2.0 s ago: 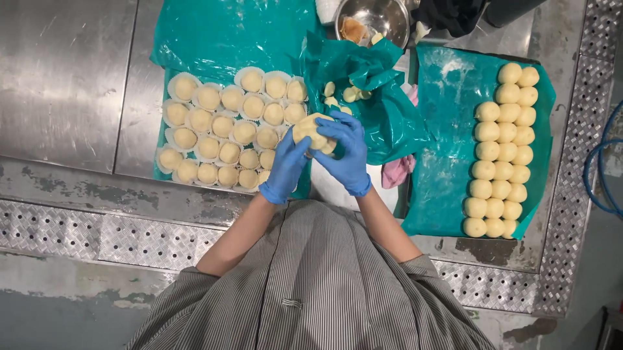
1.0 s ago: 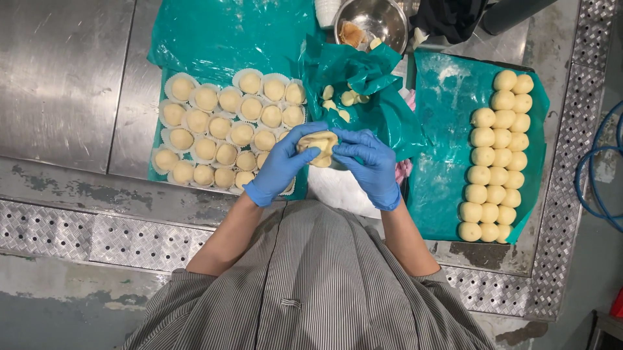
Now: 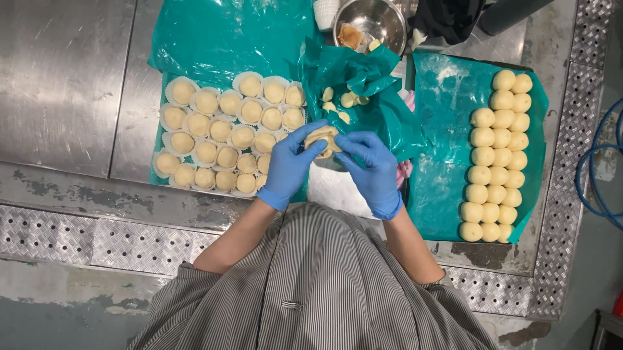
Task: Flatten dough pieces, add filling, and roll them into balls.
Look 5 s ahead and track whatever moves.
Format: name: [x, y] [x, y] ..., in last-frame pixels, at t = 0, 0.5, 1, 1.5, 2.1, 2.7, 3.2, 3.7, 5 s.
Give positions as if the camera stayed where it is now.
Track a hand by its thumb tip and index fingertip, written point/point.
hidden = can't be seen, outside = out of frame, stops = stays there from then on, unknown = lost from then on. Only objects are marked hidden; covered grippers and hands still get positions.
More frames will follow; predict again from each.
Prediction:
filled dough bun: [322, 142] [328, 141] [335, 146] [340, 148] [323, 168] [320, 165] [313, 152] [297, 135] [462, 156]
left hand: [323, 144]/[323, 124] [323, 142]/[326, 122] [325, 151]/[330, 133] [332, 145]/[335, 125] [323, 138]/[344, 134] [315, 127]/[338, 133] [303, 123]/[324, 119] [299, 123]/[302, 114] [426, 81]/[431, 64]
right hand: [337, 155]/[339, 138] [337, 152]/[337, 139] [342, 151]/[343, 134] [343, 150]/[352, 120] [328, 167]/[326, 150] [329, 173]/[319, 156] [324, 154]/[313, 135] [308, 181]/[303, 151] [476, 154]/[455, 156]

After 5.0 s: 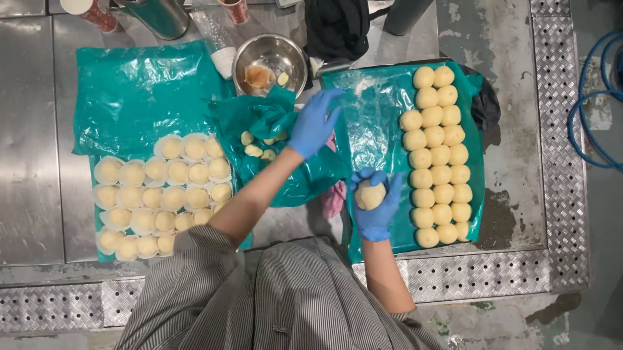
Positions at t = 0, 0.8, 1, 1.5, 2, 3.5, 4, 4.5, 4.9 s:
filled dough bun: [370, 194] [275, 185] [245, 190] [202, 210] [157, 151] [145, 139] stops
white paper baking cup: hidden [262, 174] [242, 188] [195, 210] [167, 155] [145, 138] stops
pale yellow dough piece: [411, 121] [411, 121] [411, 121] [411, 121] [411, 121] [422, 114] [292, 208] stops
left hand: [338, 111]/[339, 91] [263, 167]/[257, 171] [242, 184]/[237, 187] [186, 198]/[197, 179] [163, 150]/[154, 142] [250, 191]/[254, 182] [286, 214]/[288, 203] [285, 218]/[291, 209] [291, 211]/[295, 192]
right hand: [399, 178]/[377, 187] [280, 195]/[288, 167] [252, 202]/[255, 176] [209, 215]/[210, 196] [203, 178]/[204, 151] [412, 116]/[427, 111] [301, 222]/[296, 213] [305, 220]/[300, 208] [304, 217]/[300, 198]

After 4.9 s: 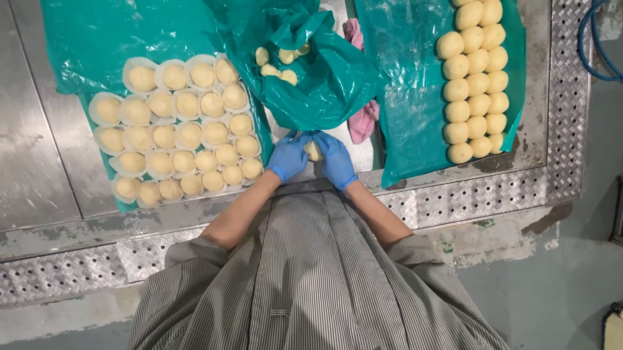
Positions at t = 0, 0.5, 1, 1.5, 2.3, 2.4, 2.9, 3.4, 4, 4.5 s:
pale yellow dough piece: [312, 150] [314, 146] [315, 140] [311, 143] [322, 151] [321, 157] [255, 123] [252, 112] [259, 104] [261, 106]
pale filling disc: hidden hidden hidden hidden hidden hidden hidden [303, 77] [256, 110] [260, 112]
small metal rolling pin: hidden [314, 161] [315, 169] [306, 126] hidden hidden hidden hidden hidden hidden
left hand: [307, 150]/[311, 129] [303, 168]/[310, 145] [310, 183]/[312, 161] [315, 154]/[308, 130] [322, 147]/[320, 137] [320, 161]/[319, 151] [242, 125]/[246, 114] [235, 115]/[243, 98] [255, 116]/[245, 90] [261, 119]/[252, 96]
right hand: [321, 155]/[316, 135] [329, 170]/[319, 153] [331, 179]/[320, 162] [318, 149]/[319, 129] [302, 67]/[295, 59] [297, 68]/[291, 63] [297, 78]/[292, 70] [301, 81]/[301, 71] [285, 120]/[281, 99] [277, 127]/[275, 91]

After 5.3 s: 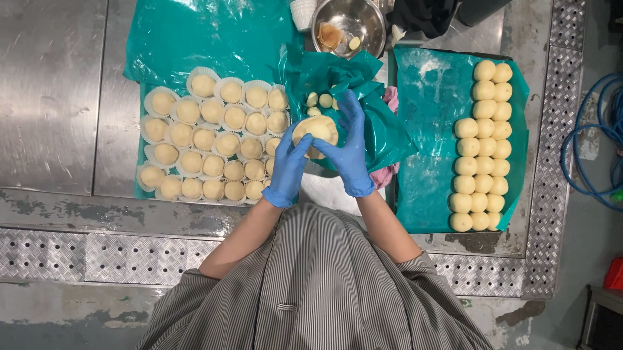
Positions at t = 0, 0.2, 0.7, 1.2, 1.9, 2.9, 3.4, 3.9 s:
pale yellow dough piece: [315, 135] [310, 132] [309, 133] [314, 145] [314, 146] [319, 144] [323, 144] [325, 146]
pale filling disc: [317, 133] [312, 131] [308, 132] [314, 142] [314, 146] [317, 145] [321, 143] hidden
left hand: [305, 136]/[308, 121] [303, 135]/[304, 118] [312, 139]/[304, 117] [316, 146]/[317, 122] [313, 142]/[317, 126] [317, 144]/[315, 132] [316, 142]/[317, 123] [325, 149]/[331, 129]
right hand: [312, 140]/[341, 99] [313, 152]/[338, 114] [311, 152]/[324, 129] [333, 152]/[337, 140] [331, 150]/[329, 138] [330, 147]/[342, 124] [332, 153]/[338, 146] [334, 153]/[339, 138]

